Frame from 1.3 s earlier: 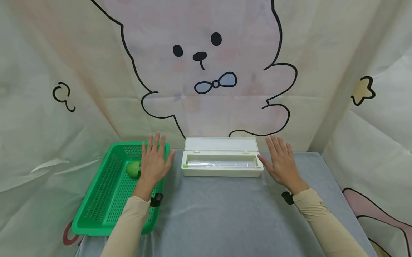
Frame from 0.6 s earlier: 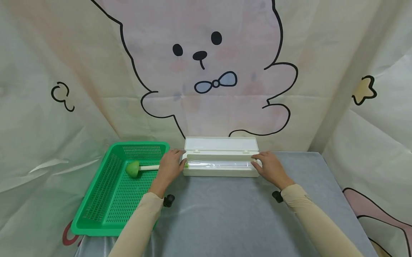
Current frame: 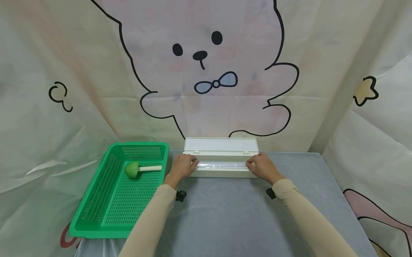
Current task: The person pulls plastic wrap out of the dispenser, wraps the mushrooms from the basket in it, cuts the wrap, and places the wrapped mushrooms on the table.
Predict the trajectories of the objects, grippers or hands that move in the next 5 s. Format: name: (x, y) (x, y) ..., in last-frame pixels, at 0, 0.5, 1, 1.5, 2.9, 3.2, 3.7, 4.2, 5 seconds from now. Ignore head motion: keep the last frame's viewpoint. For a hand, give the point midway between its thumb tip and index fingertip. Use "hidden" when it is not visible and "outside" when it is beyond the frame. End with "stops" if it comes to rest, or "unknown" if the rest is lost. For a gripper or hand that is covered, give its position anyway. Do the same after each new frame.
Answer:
clear plastic wrap: (221, 165) (222, 165) (221, 164) (221, 163) (221, 162) (221, 161) (222, 160) (224, 161) (224, 157)
left hand: (201, 162) (201, 165) (200, 166) (203, 165) (199, 160) (199, 159) (200, 161) (199, 157) (196, 150)
right hand: (250, 165) (248, 164) (246, 163) (245, 164) (248, 161) (249, 159) (252, 160) (258, 157) (259, 154)

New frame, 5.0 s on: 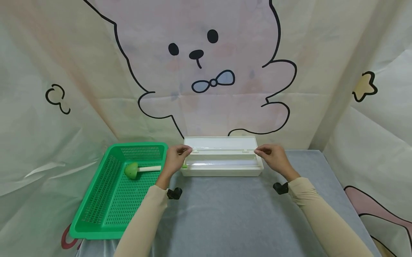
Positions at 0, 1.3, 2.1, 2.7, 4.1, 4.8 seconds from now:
left hand: (194, 150) (192, 146) (194, 145) (194, 143) (194, 139) (192, 139)
right hand: (258, 152) (263, 147) (265, 147) (266, 145) (271, 140) (273, 138)

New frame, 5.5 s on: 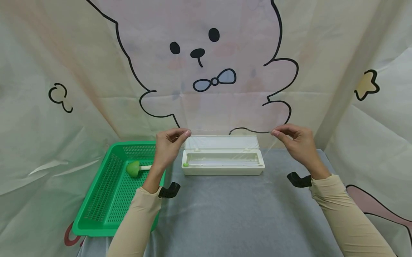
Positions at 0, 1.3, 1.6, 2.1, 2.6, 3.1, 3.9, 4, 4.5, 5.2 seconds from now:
clear plastic wrap: (228, 146) (228, 149) (228, 152) (228, 154) (227, 163) (227, 172) (227, 181) (227, 182) (228, 186) (228, 199)
left hand: (192, 133) (191, 140) (191, 144) (191, 146) (193, 160) (193, 169) (197, 182) (197, 183) (199, 191) (205, 208)
right hand: (276, 133) (280, 139) (280, 144) (278, 146) (275, 159) (270, 169) (266, 183) (266, 185) (267, 195) (266, 220)

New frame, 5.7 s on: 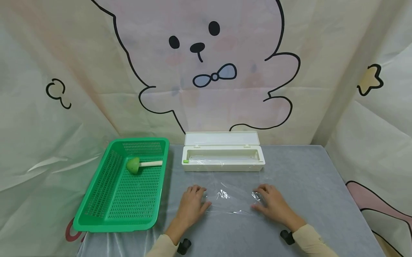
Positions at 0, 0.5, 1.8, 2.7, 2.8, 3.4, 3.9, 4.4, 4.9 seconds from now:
left hand: (211, 198) (209, 198) (207, 191) (197, 175) (191, 169) (145, 156) (134, 159) (133, 161) (133, 164)
right hand: (255, 200) (253, 197) (251, 190) (251, 190) unknown

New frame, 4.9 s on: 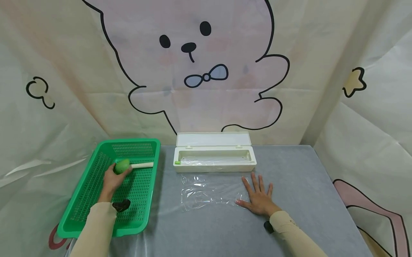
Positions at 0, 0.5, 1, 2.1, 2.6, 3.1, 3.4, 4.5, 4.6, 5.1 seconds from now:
green-capped mushroom with white stem: (131, 166) (131, 167) (127, 160) (162, 161) (186, 169) (200, 179) (204, 185) (207, 188) stops
left hand: (122, 166) (122, 167) (117, 161) (154, 161) (179, 169) (195, 179) (198, 185) (201, 188) (201, 187) (196, 189)
right hand: (243, 190) (243, 190) (243, 190) (243, 190) (243, 190) (243, 190) (243, 190) (245, 187) (245, 186) (246, 200)

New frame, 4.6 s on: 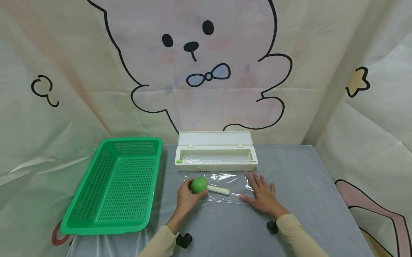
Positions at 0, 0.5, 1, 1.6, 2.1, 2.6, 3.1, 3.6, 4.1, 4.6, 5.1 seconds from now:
clear plastic wrap: (217, 187) (218, 188) (217, 189) (219, 186) (218, 180) (217, 179) (217, 178) (216, 178) (218, 177) (218, 173) (218, 162)
green-capped mushroom with white stem: (208, 187) (208, 188) (208, 188) (210, 182) (211, 180) (210, 180) (210, 179) (210, 179) (211, 179) (210, 173) (210, 162)
left hand: (203, 187) (197, 188) (188, 209) (188, 194) (189, 179) (189, 170) (190, 173) (189, 172) (196, 176) (195, 167) (193, 158)
right hand: (247, 186) (247, 199) (249, 206) (251, 206) (252, 189) (249, 180) (248, 176) (250, 175) (249, 178) (247, 174) (248, 160)

